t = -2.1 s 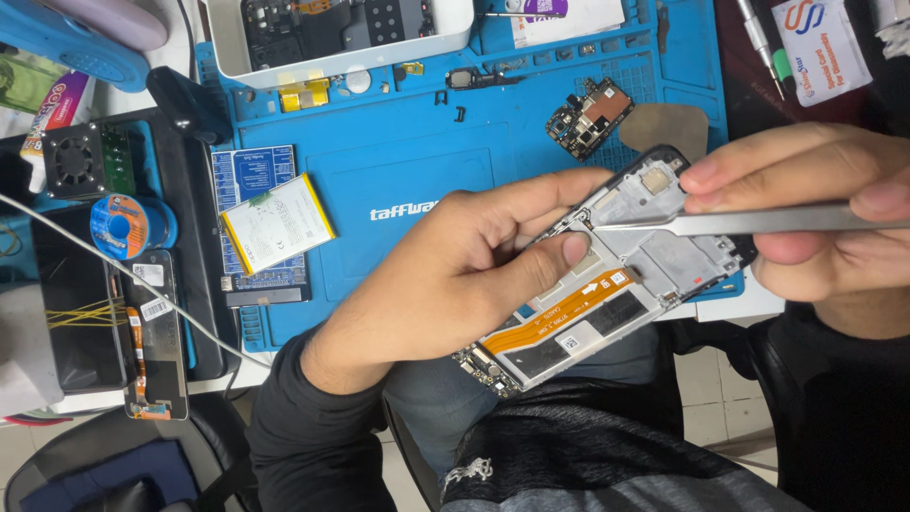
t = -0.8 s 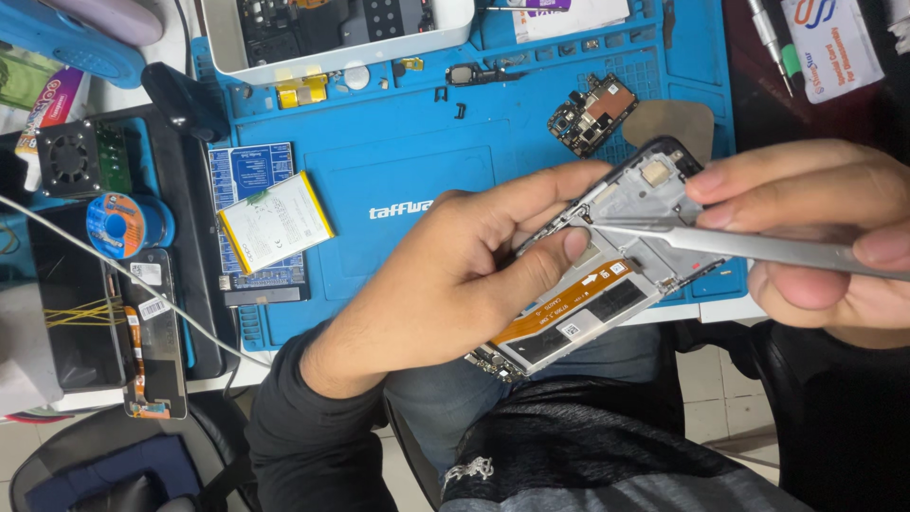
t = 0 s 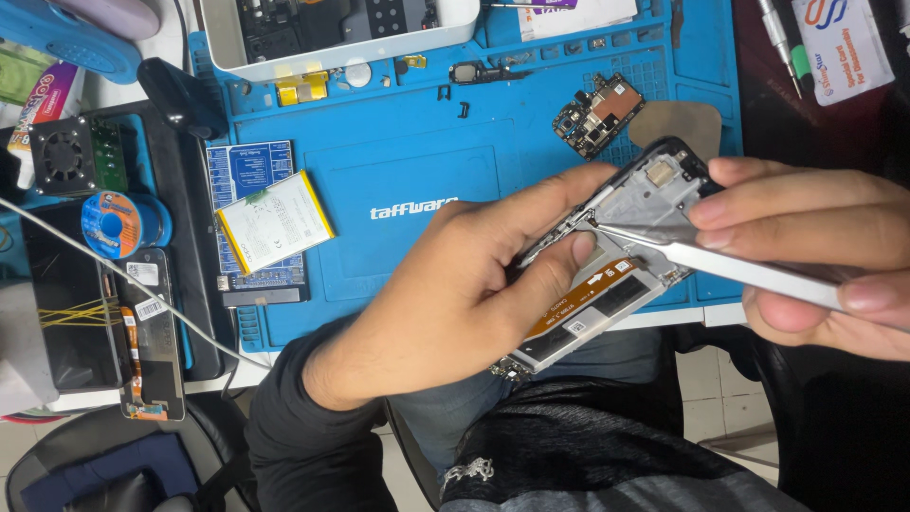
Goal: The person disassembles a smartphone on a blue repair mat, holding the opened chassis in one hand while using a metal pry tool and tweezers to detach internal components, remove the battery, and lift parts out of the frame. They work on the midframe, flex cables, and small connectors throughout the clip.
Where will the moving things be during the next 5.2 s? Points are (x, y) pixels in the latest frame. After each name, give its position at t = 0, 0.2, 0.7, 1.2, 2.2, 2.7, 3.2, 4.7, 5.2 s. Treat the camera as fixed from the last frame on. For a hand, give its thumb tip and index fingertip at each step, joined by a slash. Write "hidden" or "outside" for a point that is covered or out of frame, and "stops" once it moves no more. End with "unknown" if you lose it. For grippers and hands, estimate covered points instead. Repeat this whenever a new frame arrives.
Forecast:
phone chassis with orange flex cable: (600, 266) (598, 266) (595, 273) (590, 279) (599, 279) (599, 276) (602, 272) (599, 271) (579, 170)
metal tweezers: (761, 276) (769, 246) (768, 268) (765, 272) (777, 280) (778, 274) (773, 213) (775, 265) (844, 47)
left hand: (583, 257)/(608, 174) (576, 259)/(600, 178) (582, 251)/(611, 172) (581, 244)/(621, 175) (582, 265)/(616, 173) (580, 261)/(610, 178) (578, 257)/(601, 176) (591, 250)/(616, 165) (538, 146)/(548, 66)
right hand: (722, 299)/(820, 276) (757, 260)/(851, 233) (708, 284)/(790, 245) (717, 287)/(762, 250) (720, 269)/(801, 251) (722, 255)/(802, 234) (757, 223)/(830, 193) (704, 251)/(777, 232) outside/(853, 37)

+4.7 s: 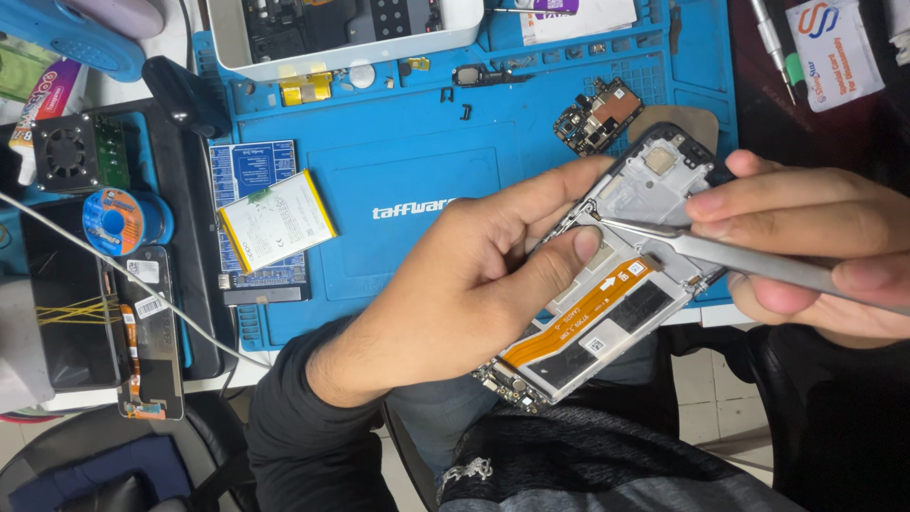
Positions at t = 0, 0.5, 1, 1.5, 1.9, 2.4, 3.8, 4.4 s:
phone chassis with orange flex cable: (600, 270) (581, 171) (543, 179) (564, 160) (577, 173) (573, 177) stops
metal tweezers: (772, 266) (838, 55) (813, 91) (808, 251) (777, 273) (769, 264) (758, 276) (740, 275)
left hand: (593, 250)/(617, 167) (541, 147)/(551, 70) (435, 145)/(466, 70) (485, 197)/(424, 123) (493, 211)/(446, 144) (491, 215)/(444, 151) (487, 220)/(442, 151) (505, 227)/(447, 165)
right hand: (702, 252)/(774, 232) outside/(847, 45) (774, 112)/(798, 67) (701, 240)/(790, 204) (698, 282)/(733, 226) (687, 258)/(672, 219) (672, 276)/(633, 236) (672, 274)/(667, 233)

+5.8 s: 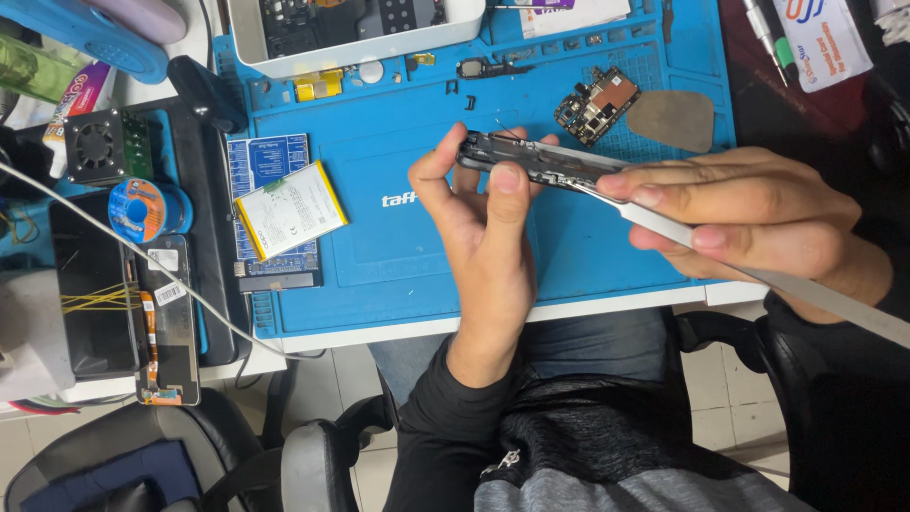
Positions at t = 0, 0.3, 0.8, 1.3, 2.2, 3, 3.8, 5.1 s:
phone chassis with orange flex cable: (572, 165) (574, 166) (576, 172) (573, 170) (573, 169) (574, 167) (577, 165) (585, 178)
metal tweezers: (728, 256) (714, 258) (738, 258) (728, 256) (724, 259) (714, 255) (724, 249) (704, 231)
left hand: (506, 175)/(459, 129) (514, 180)/(468, 139) (514, 190)/(465, 143) (514, 189)/(459, 145) (515, 189)/(460, 146) (516, 182)/(462, 142) (515, 186)/(463, 143) (577, 256)/(486, 208)
right hand: (642, 238)/(696, 223) (641, 250)/(682, 241) (681, 262)/(719, 236) (653, 248)/(710, 227) (645, 252)/(680, 230) (636, 255)/(682, 234) (639, 247)/(697, 220) (616, 268)/(650, 251)

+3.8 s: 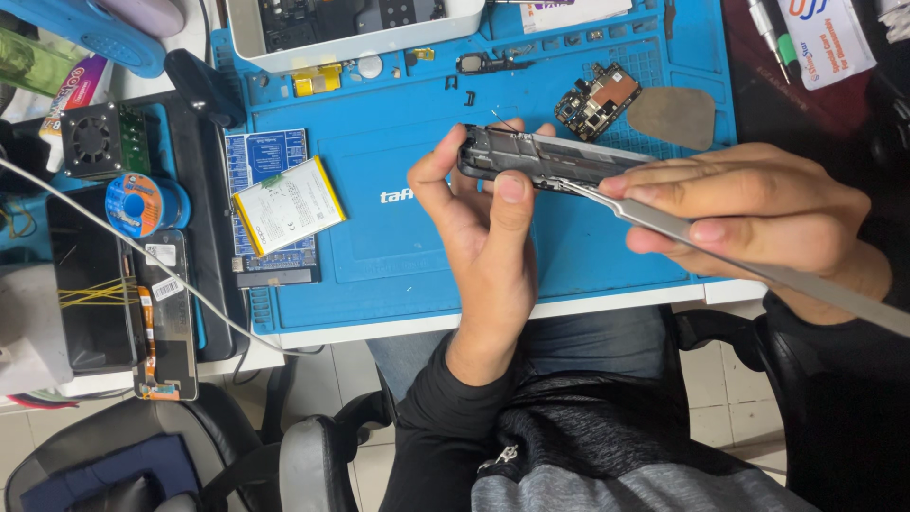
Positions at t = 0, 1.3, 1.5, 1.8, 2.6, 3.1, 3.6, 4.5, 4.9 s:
phone chassis with orange flex cable: (576, 162) (584, 175) (594, 185) (599, 187) (624, 149) (547, 166) (546, 180) (571, 138) (581, 109)
metal tweezers: (722, 247) (702, 229) (714, 210) (729, 213) (797, 183) (674, 187) (671, 216) (713, 179) (749, 162)
left hand: (514, 183)/(462, 139) (576, 254)/(485, 205) (580, 265)/(489, 204) (591, 292)/(502, 230) (411, 216)/(458, 128) (474, 168)/(510, 124) (478, 177)/(517, 128) (470, 113)/(557, 96) (462, 82)/(570, 67)
right hand: (638, 244)/(695, 218) (614, 266)/(648, 249) (602, 255)/(666, 243) (619, 270)/(680, 252) (655, 185)/(706, 208) (624, 245)/(636, 218) (639, 266)/(667, 251) (656, 219)/(689, 231) (686, 232)/(729, 212)

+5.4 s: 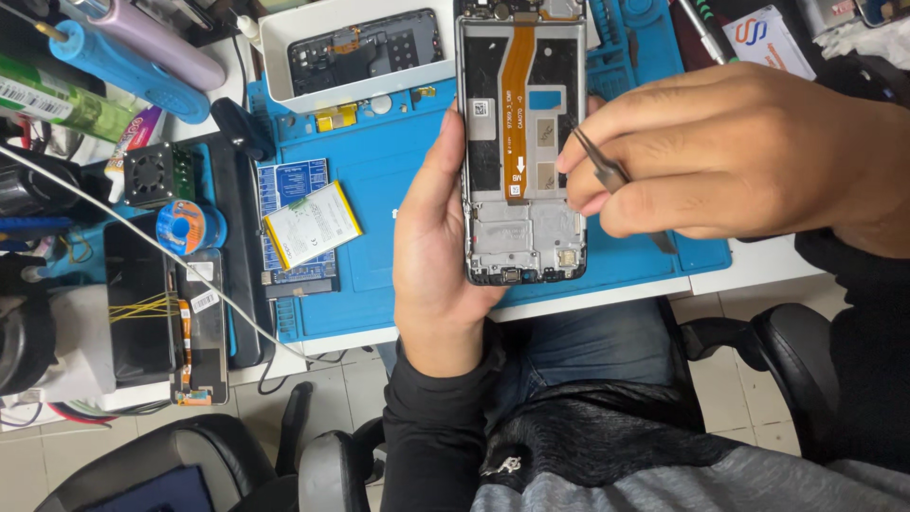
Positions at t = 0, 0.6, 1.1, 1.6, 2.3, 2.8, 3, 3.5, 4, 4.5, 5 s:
phone chassis with orange flex cable: (523, 137) (482, 132) (485, 135) (478, 135) (481, 138) (481, 141) (482, 142) (476, 147) (475, 153) stops
metal tweezers: (616, 181) (751, 154) (746, 238) (720, 259) (721, 254) (730, 245) (737, 249) (709, 264) stops
left hand: (443, 127)/(514, 112) (394, 133)/(498, 74) (392, 156)/(504, 76) (398, 170)/(495, 75) (404, 173)/(495, 79) (402, 171)/(498, 79) (401, 173)/(500, 90) (404, 194)/(491, 101) (406, 209)/(493, 118) (406, 211)/(483, 119) (407, 213)/(482, 121)
right hand: (620, 202)/(606, 205) (724, 252)/(658, 162) (687, 258)/(678, 192) (645, 267)/(710, 231) (646, 257)/(690, 226) (666, 245)/(697, 202) (655, 244)/(670, 191) (622, 245)/(677, 236) (626, 241)/(677, 238) (634, 240)/(694, 225) (630, 240)/(682, 232)

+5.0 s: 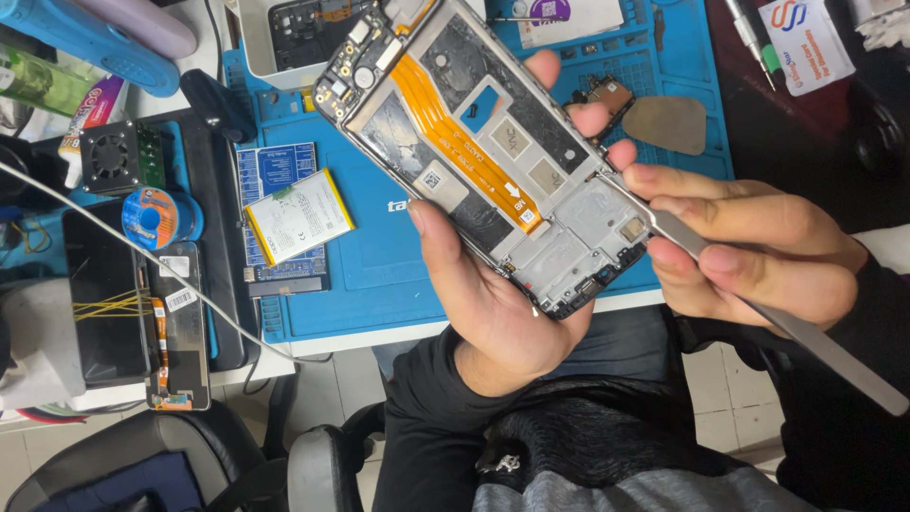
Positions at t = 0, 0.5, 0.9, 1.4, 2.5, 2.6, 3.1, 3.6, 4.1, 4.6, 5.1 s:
metal tweezers: (732, 276) (728, 282) (714, 278) (722, 277) (749, 275) (746, 258) (705, 278) (713, 283) (713, 288) (706, 287) (711, 280)
left hand: (406, 211)/(492, 108) (405, 219)/(492, 107) (401, 224)/(477, 109) (403, 224)/(483, 108) (404, 222)/(481, 106) (403, 221)/(479, 105) (395, 199)/(481, 105) (400, 193)/(497, 106) (404, 201)/(494, 106) (402, 200)/(490, 105) (394, 204)/(479, 107)
right hand: (647, 245)/(711, 246) (639, 256)/(677, 247) (639, 245)/(694, 257) (646, 253)/(692, 263) (661, 255)/(731, 246) (665, 251)/(694, 221) (620, 256)/(672, 251) (631, 252)/(676, 249) (632, 264)/(679, 261) (634, 253)/(675, 255) (639, 280)/(674, 247)

